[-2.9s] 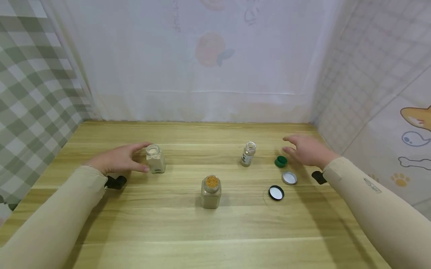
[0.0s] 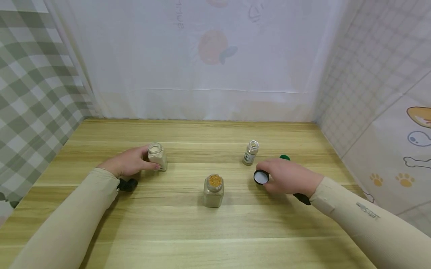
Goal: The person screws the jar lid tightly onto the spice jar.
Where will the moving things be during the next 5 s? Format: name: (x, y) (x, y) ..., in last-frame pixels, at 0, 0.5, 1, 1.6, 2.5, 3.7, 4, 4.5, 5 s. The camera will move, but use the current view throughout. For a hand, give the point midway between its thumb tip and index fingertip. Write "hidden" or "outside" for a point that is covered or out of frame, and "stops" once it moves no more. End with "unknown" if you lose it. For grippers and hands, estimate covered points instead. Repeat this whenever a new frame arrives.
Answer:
black jar lid with white lining: (261, 177) (245, 163) (236, 157) (228, 152) (207, 143) (177, 143) (171, 143) (168, 146) (167, 143)
right hand: (267, 181) (252, 168) (242, 161) (234, 156) (213, 147) (183, 147) (178, 148) (174, 150) (171, 148)

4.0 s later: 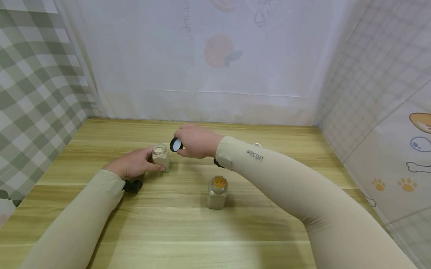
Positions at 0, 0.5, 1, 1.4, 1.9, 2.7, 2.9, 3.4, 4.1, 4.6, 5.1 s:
black jar lid with white lining: (176, 144) (172, 146) (171, 144) (165, 143) (162, 145) (158, 148) stops
right hand: (182, 149) (178, 150) (175, 149) (168, 148) (165, 149) (161, 151) (160, 151) (159, 152) (157, 151) (159, 153) (160, 153)

